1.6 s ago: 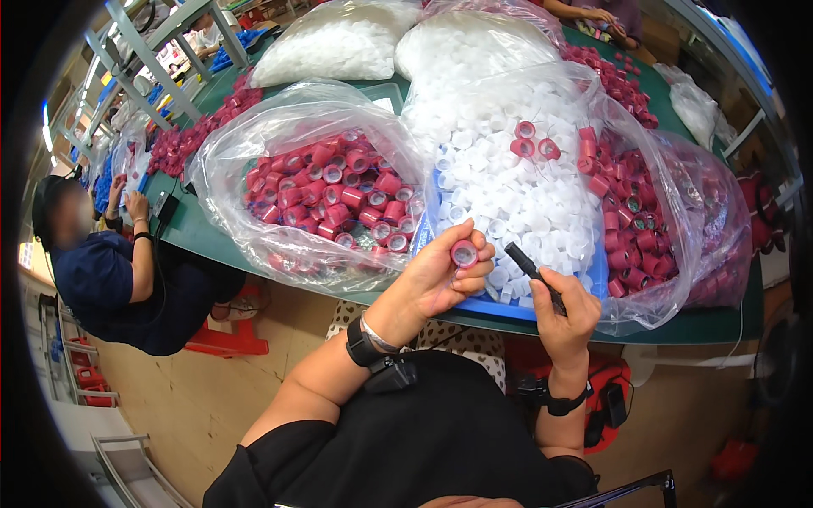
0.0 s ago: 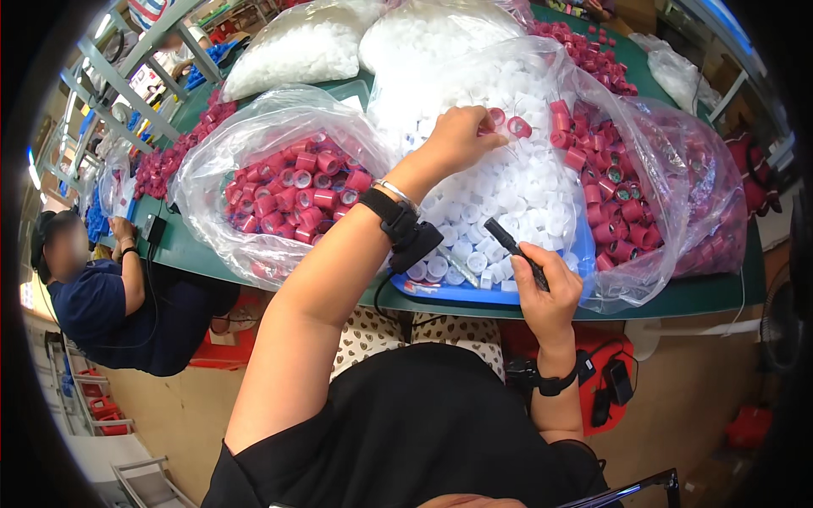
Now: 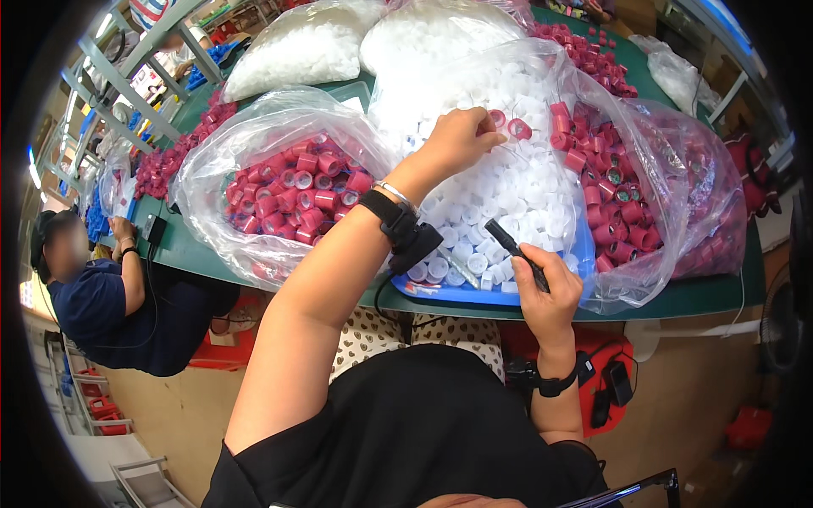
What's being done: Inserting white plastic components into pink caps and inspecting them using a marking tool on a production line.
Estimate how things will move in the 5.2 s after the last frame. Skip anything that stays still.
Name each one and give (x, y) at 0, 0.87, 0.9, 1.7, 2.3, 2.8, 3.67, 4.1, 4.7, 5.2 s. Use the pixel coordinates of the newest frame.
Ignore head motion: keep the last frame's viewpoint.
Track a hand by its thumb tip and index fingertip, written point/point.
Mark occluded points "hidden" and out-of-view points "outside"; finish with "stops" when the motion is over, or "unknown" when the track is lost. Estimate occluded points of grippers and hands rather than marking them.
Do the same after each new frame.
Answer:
black marker pen: (516, 253) (515, 263) (510, 265) (496, 263) (507, 261) (526, 247) (525, 252) (519, 252) (496, 263) (473, 256)
pink cap with white insert: (486, 124) (446, 222) (446, 226) (467, 231) (453, 228) (438, 224) hidden hidden hidden hidden
pink cap with white insert: (497, 117) (497, 117) (497, 117) (497, 117) (497, 117) (497, 117) (493, 119) (497, 113) (452, 226) (450, 233)
left hand: (500, 143)/(490, 134) (442, 187)/(466, 217) (442, 189)/(465, 223) (460, 206)/(468, 234) (449, 194)/(465, 229) (434, 191)/(453, 225) (489, 129)/(488, 112) (498, 130)/(495, 108) (434, 218)/(458, 206) (443, 211)/(467, 228)
right hand: (516, 259)/(527, 250) (519, 267)/(530, 256) (513, 270)/(523, 258) (487, 264)/(495, 253) (504, 265)/(513, 256) (527, 256)/(533, 246) (523, 259)/(534, 249) (517, 259)/(529, 250) (498, 271)/(509, 259) (472, 265)/(480, 255)

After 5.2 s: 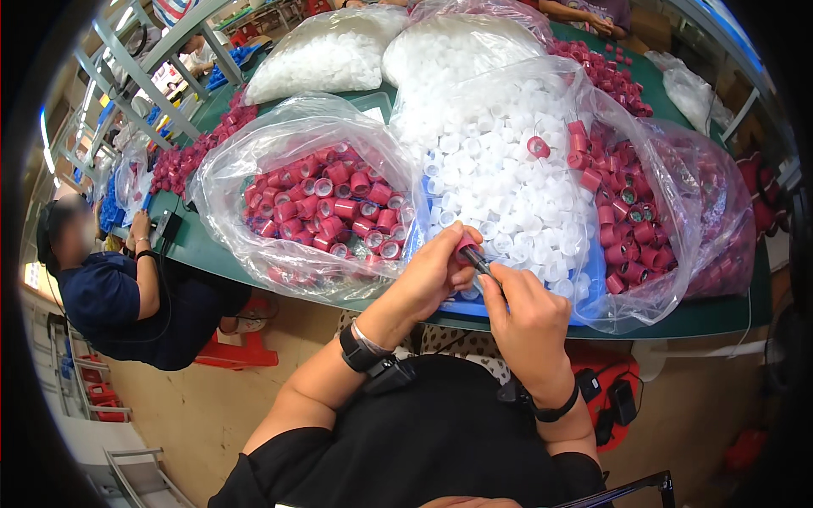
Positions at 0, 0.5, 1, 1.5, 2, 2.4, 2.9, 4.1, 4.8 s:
black marker pen: (488, 272) (486, 269) (525, 281) (527, 266) (527, 268) (523, 267) (533, 279) (493, 285) (499, 295)
pink cap with white insert: (466, 248) (470, 244) (445, 232) (411, 219) hidden hidden hidden hidden hidden
pink cap with white insert: (539, 147) (539, 147) (539, 147) (539, 147) (539, 147) (525, 136) (465, 231) (462, 260) (472, 266)
left hand: (460, 226)/(483, 244) (459, 229)/(471, 235) (436, 210)/(464, 223) (391, 195)/(419, 200) (499, 162)/(500, 126) (537, 148)/(526, 136) (453, 190)/(486, 218) (452, 220)/(475, 258) (464, 241)/(474, 270)
right hand: (486, 280)/(495, 270) (485, 279)/(492, 267) (521, 287)/(531, 278) (529, 272)/(536, 266) (526, 275)/(535, 268) (523, 274)/(534, 267) (528, 287)/(540, 276) (495, 293)/(504, 283) (494, 298)/(500, 288)

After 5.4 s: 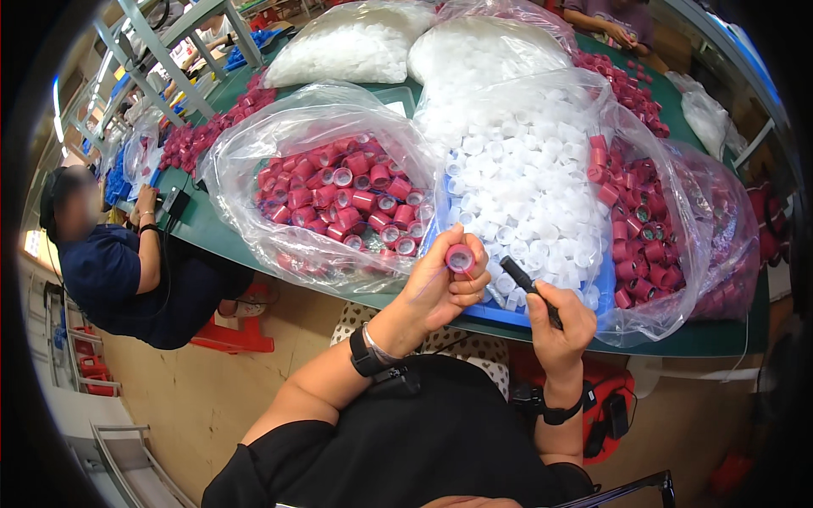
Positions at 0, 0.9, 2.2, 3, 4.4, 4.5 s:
black marker pen: (532, 290) (540, 283) (535, 285) (533, 285) (583, 334) (586, 328)
clear bag of pink caps: (325, 188) (325, 188) (269, 141) (296, 156) (308, 167) (308, 167)
left hand: (457, 225)/(472, 258) (386, 261)/(378, 221) (219, 22)/(228, 10) (295, 148)/(273, 136) (426, 477)/(464, 485) (424, 501)/outside
right hand: (527, 296)/(539, 288) (539, 289)/(546, 277) (534, 290)/(542, 278) (532, 289)/(540, 278) (581, 343)/(594, 329) (583, 339)/(594, 325)

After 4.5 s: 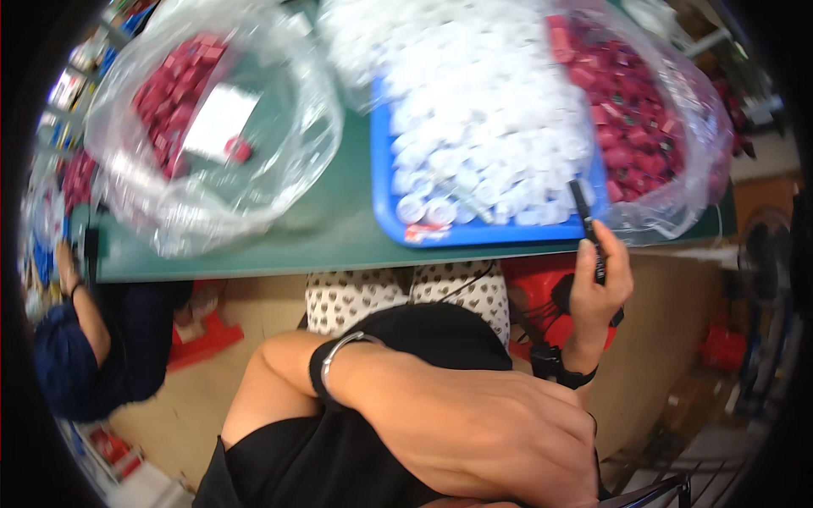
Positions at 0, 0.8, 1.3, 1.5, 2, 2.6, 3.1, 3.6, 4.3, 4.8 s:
black marker pen: (588, 229) (570, 191) (575, 186) (571, 182) (588, 181) (588, 179) (541, 172) (436, 142) (457, 182) (469, 183)
left hand: outside/(590, 505) outside outside (563, 506)/(613, 497) (517, 507)/(562, 500) (570, 507)/(651, 468) (388, 162)/(402, 136) (377, 153)/(382, 134) (434, 185)/(445, 158) (505, 145)/(528, 119)
right hand: (587, 241)/(597, 223) (577, 205)/(581, 184) (576, 197)/(581, 178) (577, 197)/(584, 176) (586, 193)/(592, 176) (586, 188)/(592, 171) (547, 192)/(555, 166) (453, 176)/(455, 141) (699, 298)/(724, 261) unknown

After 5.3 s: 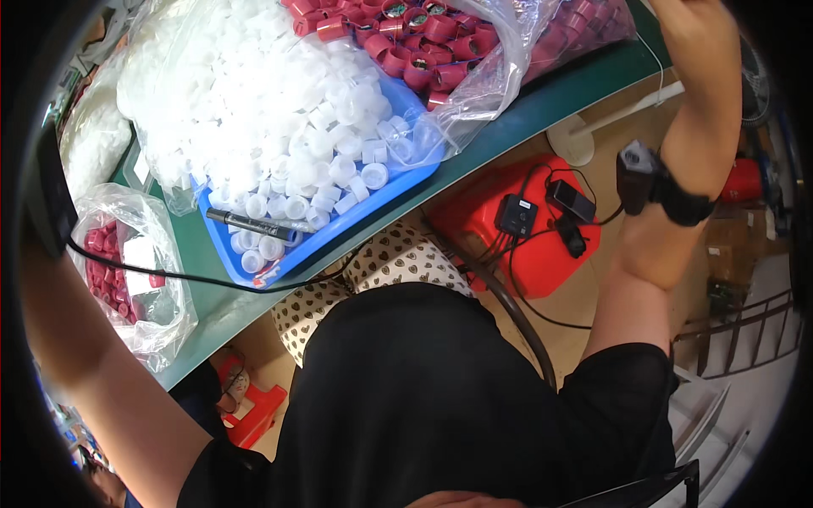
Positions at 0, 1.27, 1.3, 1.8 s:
right hand: outside (610, 144)/(609, 135) (613, 146)/(611, 136) (614, 156)/(613, 144)

